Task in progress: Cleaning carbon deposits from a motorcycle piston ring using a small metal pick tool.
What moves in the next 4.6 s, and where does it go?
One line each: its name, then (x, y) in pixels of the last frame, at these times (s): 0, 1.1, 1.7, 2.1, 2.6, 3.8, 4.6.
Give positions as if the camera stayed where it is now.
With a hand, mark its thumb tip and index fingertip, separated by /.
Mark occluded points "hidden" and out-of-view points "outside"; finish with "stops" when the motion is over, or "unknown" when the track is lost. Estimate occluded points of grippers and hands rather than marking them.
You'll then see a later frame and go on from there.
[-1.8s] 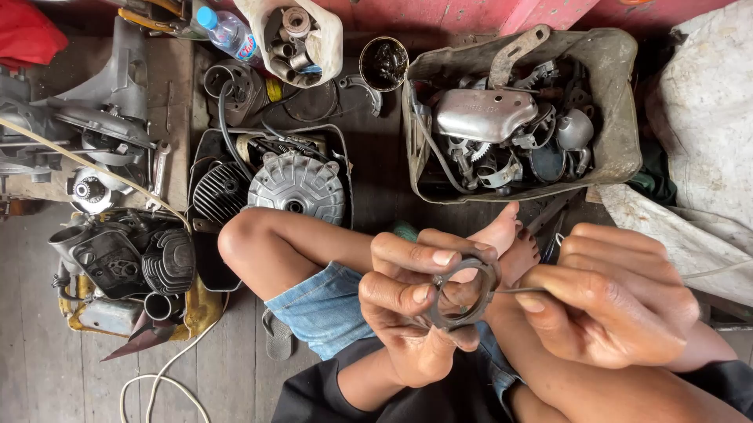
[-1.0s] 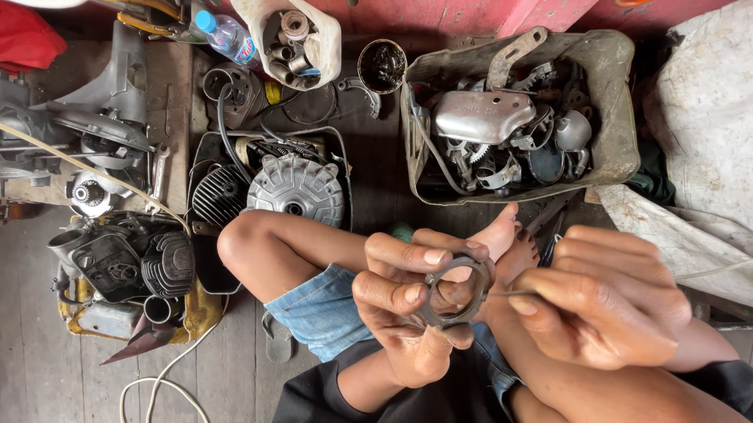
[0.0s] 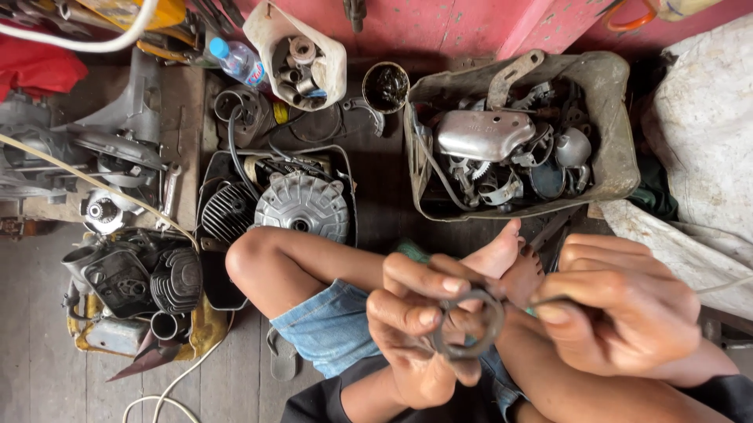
dark metal ring: (466, 324) (488, 332) (484, 319) (484, 327) (468, 322) (464, 325) (472, 326)
thin flat metal pick: (544, 302) (543, 314) (529, 293) (539, 298) (516, 314) (511, 315) (517, 312)
left hand: (469, 372)/(434, 317) (503, 377)/(447, 344) (508, 387)/(458, 303) (497, 370)/(481, 303) (478, 371)/(447, 295) (477, 374)/(440, 299) (487, 374)/(448, 301)
right hand: (543, 301)/(545, 292) (544, 319)/(526, 295) (518, 310)/(507, 314) (519, 319)/(505, 317) (534, 320)/(524, 299) (539, 317)/(528, 299) (547, 316)/(536, 299)

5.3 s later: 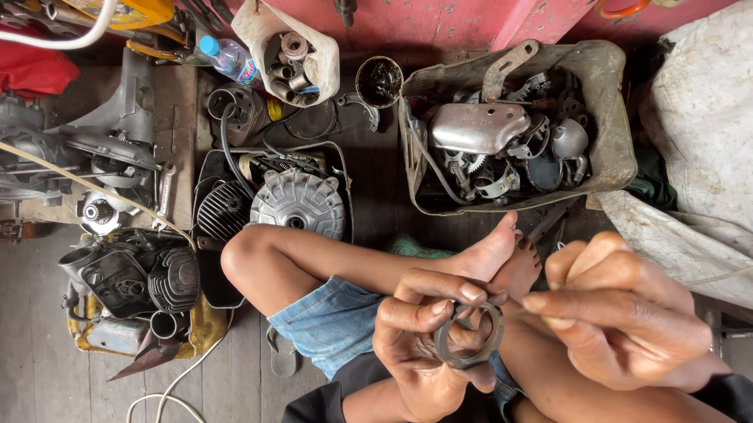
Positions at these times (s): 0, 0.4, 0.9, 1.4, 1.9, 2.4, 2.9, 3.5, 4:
dark metal ring: (469, 334) (478, 351) (474, 342) (468, 343) (469, 336) (467, 333) (463, 330) stops
thin flat metal pick: (518, 303) (553, 344) (524, 331) (517, 329) (518, 317) (511, 330) (508, 329) (505, 330) (512, 314)
left hand: (488, 381)/(443, 312) (491, 406)/(444, 330) (496, 397)/(445, 320) (495, 393)/(437, 325) (493, 376)/(436, 322) (502, 369)/(434, 318) (505, 369)/(429, 317) (495, 369)/(425, 315) (496, 359)/(430, 314)
right hand: (550, 310)/(537, 302) (590, 352)/(585, 332) (562, 336)/(548, 319) (557, 334)/(542, 320) (550, 323)/(542, 308) (546, 335)/(533, 328) (545, 337)/(530, 326) (546, 338)/(530, 327) (543, 320)/(538, 308)

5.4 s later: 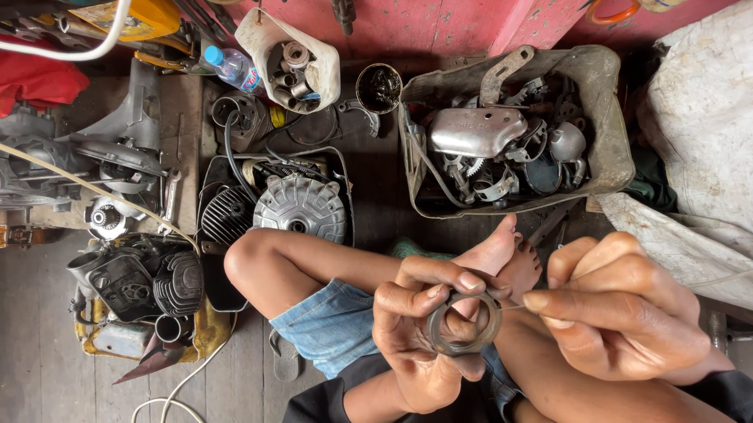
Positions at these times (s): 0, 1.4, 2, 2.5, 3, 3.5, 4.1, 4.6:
dark metal ring: (464, 322) (464, 320) (463, 320) (461, 315) (454, 312) (464, 328) (484, 373) (471, 341)
thin flat metal pick: (514, 308) (508, 327) (507, 321) (508, 306) (497, 317) (551, 317) (560, 288) (527, 338)
left hand: (464, 359)/(437, 297) (476, 362)/(443, 293) (486, 356)/(434, 298) (491, 359)/(432, 298) (484, 348)/(421, 298) (488, 370)/(427, 305) (436, 392)/(438, 361) (483, 362)/(436, 349)
right hand: (546, 305)/(541, 301) (540, 332)/(530, 319) (537, 327)/(531, 315) (538, 307)/(535, 300) (529, 320)/(520, 312) (592, 311)/(572, 298) (578, 288)/(562, 277) (533, 337)/(492, 302)

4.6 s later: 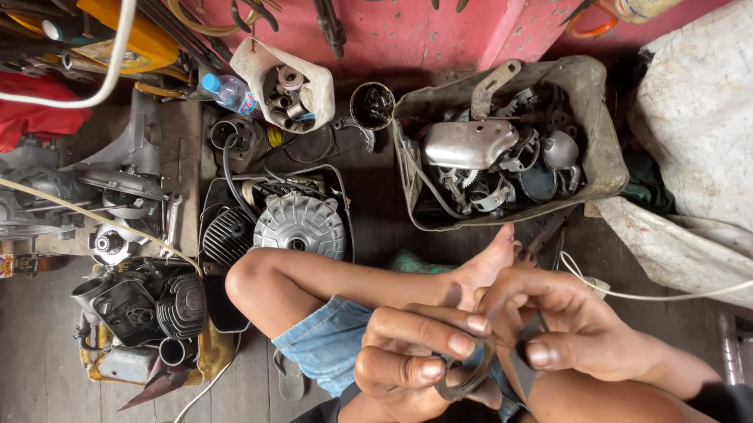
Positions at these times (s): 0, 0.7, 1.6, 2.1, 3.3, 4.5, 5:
dark metal ring: (466, 365) (490, 342) (456, 337) (457, 349) (457, 360) stops
thin flat metal pick: (525, 358) (545, 360) (507, 333) (506, 332) (505, 340) (513, 339) (510, 344)
left hand: (479, 387)/(431, 376) (498, 393)/(477, 312) (476, 384)/(441, 320) (481, 392)/(441, 338) (468, 410)/(440, 334) (465, 410)/(441, 339) (473, 407)/(444, 338)
right hand: (531, 357)/(489, 322) (537, 337)/(508, 314) (529, 334)/(526, 317) (532, 338)/(528, 321) (531, 332)/(522, 324) (540, 330)/(529, 325) (532, 339)/(528, 332)

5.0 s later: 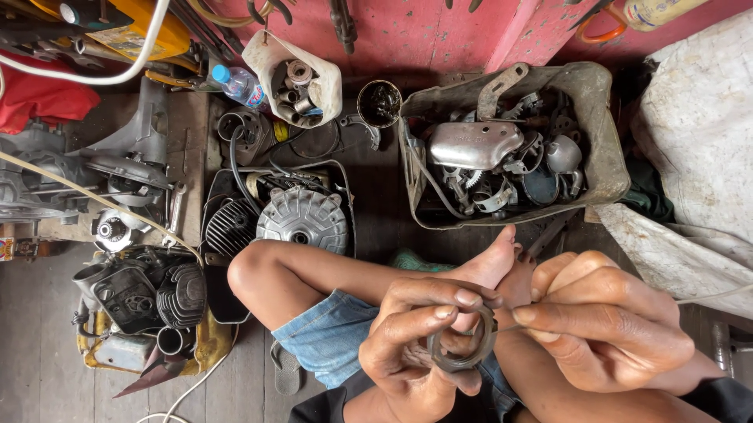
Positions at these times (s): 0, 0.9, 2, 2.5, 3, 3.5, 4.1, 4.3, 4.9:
thin flat metal pick: (511, 328) (515, 324) (505, 311) (505, 322) (509, 325) (512, 322) stops
left hand: (477, 378)/(450, 312) (489, 392)/(456, 325) (486, 361)/(445, 319) (481, 360)/(438, 312) (482, 371)/(444, 318) (473, 373)/(446, 319) (477, 355)/(442, 310) (477, 370)/(443, 312) (489, 359)/(441, 314)
right hand: (532, 323)/(528, 316) (539, 319)/(532, 314) (527, 303)/(520, 298) (533, 320)/(525, 313) (536, 337)/(541, 325) (539, 323)/(534, 319) (533, 318)/(529, 314) (535, 315)/(531, 311) (535, 316)/(535, 313)

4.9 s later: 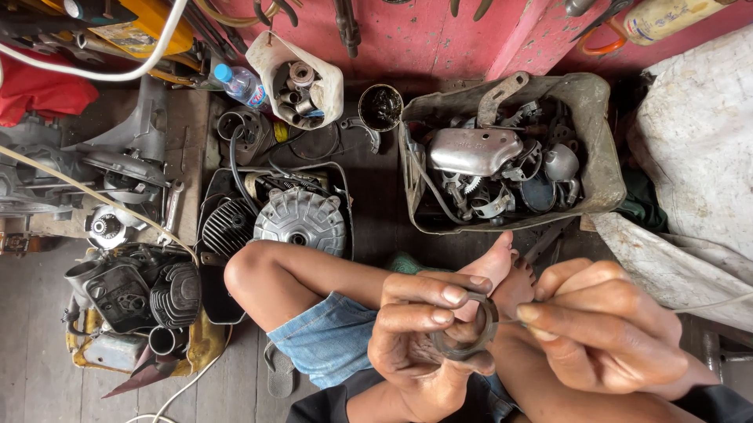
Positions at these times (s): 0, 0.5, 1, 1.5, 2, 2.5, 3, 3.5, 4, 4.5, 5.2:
dark metal ring: (465, 327) (462, 327) (464, 334) (461, 325) (456, 328) (460, 322) (463, 322) (478, 341) (491, 366) (484, 354) (495, 345)
thin flat metal pick: (509, 322) (506, 336) (510, 335) (506, 326) (498, 330) (501, 326) (503, 329) (549, 322) (574, 311) (600, 357) (533, 327)
left hand: (494, 362)/(446, 316) (490, 356)/(440, 327) (499, 361)/(444, 339) (485, 357)/(439, 329) (483, 362)/(435, 330) (483, 357)/(433, 325) (481, 361)/(438, 321) (487, 379)/(446, 334) (492, 388)/(455, 358) (496, 398)/(459, 346) (519, 387)/(482, 338)
right hand: (535, 320)/(535, 317) (521, 332)/(526, 330) (543, 345)/(536, 331) (535, 325)/(526, 317) (521, 323)/(512, 318) (525, 323)/(518, 316) (523, 328)/(518, 317) (573, 320)/(568, 307) (579, 326)/(624, 273) (565, 341)/(590, 335) (528, 320)/(556, 317)

